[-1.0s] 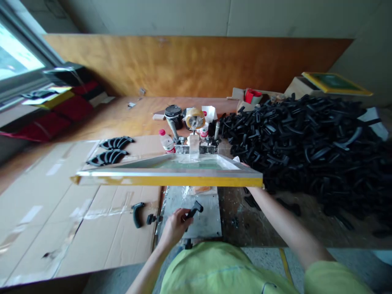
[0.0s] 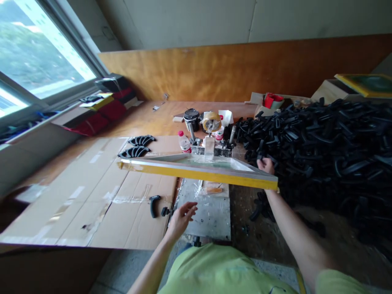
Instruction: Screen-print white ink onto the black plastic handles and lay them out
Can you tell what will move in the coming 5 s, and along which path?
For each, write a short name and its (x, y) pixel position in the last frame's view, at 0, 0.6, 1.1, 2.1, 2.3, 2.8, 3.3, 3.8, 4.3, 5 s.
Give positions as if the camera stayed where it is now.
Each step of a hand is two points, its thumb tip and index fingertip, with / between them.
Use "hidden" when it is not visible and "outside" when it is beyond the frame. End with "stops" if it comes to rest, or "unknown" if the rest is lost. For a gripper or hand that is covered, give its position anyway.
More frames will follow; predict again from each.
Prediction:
yellow-edged printing screen frame: (201, 168) (198, 169) (190, 206) (198, 203) (198, 203) (189, 201) (192, 169) (192, 169) (192, 169) (197, 204)
small wooden squeegee: (209, 146) (209, 146) (209, 146) (205, 183) (201, 183) (203, 149) stops
black plastic handle: (261, 159) (208, 183) hidden hidden hidden hidden (197, 187) (145, 207) (143, 208) (139, 211)
black plastic handle: hidden hidden hidden hidden hidden hidden hidden (267, 199) (211, 188) hidden
left hand: (196, 206)/(197, 205) (162, 162)/(168, 163) (162, 183)/(174, 185) (177, 197)/(179, 190) (177, 197)/(179, 190) (159, 181)/(170, 178) (186, 195)/(194, 197) (145, 208)/(143, 223) (157, 177)/(163, 177) (174, 199)/(176, 189)
right hand: (259, 162)/(260, 160) (214, 188)/(208, 183) (236, 179)/(231, 172) (210, 186)/(207, 188) (210, 186)/(203, 186) (225, 154)/(223, 146) (200, 197)/(201, 195) (279, 201)/(272, 192) (218, 189)/(216, 186) (219, 165)/(218, 155)

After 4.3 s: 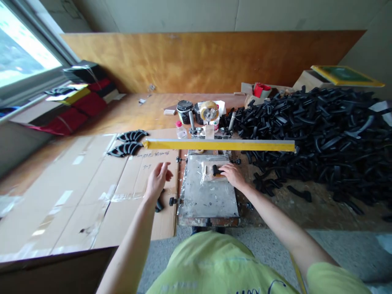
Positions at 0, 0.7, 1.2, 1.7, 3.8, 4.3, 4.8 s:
yellow-edged printing screen frame: (216, 145) (210, 185) (210, 185) (209, 185) (212, 161) (210, 185) (210, 185)
small wooden squeegee: (209, 132) (209, 132) (211, 169) (207, 160) (207, 136) (207, 153) (203, 165)
black plastic handle: (219, 171) hidden hidden hidden (141, 208) stops
left hand: (166, 165)/(169, 167) (185, 185)/(183, 178) (185, 187)/(184, 181) (184, 186)/(183, 180) (169, 152)/(180, 152) (187, 185)/(185, 179) (186, 186)/(185, 180)
right hand: (223, 173)/(220, 171) (223, 150)/(221, 141) (216, 172)/(213, 175) (209, 165)/(205, 160) (224, 170)/(220, 169) (208, 157)/(206, 154) (213, 168)/(208, 170)

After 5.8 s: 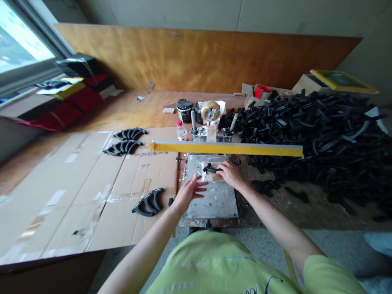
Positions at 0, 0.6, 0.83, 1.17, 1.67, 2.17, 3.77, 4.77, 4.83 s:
yellow-edged printing screen frame: (222, 149) (222, 149) (222, 149) (222, 149) (214, 185) (211, 186) (217, 164) (210, 185) (210, 185)
small wooden squeegee: (212, 134) (212, 134) (212, 134) (212, 134) (212, 134) (210, 170) (210, 137) (212, 171) (212, 171)
black plastic handle: (213, 170) (131, 219) stops
black plastic handle: hidden (258, 185) (247, 172) (212, 171) hidden hidden (128, 217) stops
left hand: (196, 172)/(201, 174) (137, 218)/(143, 225) (142, 207)/(140, 221) (168, 156)/(172, 158) (180, 181)/(184, 177) (186, 188)/(182, 180) (172, 154)/(180, 151) (187, 185)/(185, 179) (187, 185)/(185, 179)
right hand: (215, 175)/(214, 173) (256, 184)/(262, 181) (241, 173)/(243, 168) (213, 174)/(207, 172) (234, 152)/(231, 145) (216, 170)/(213, 172) unknown

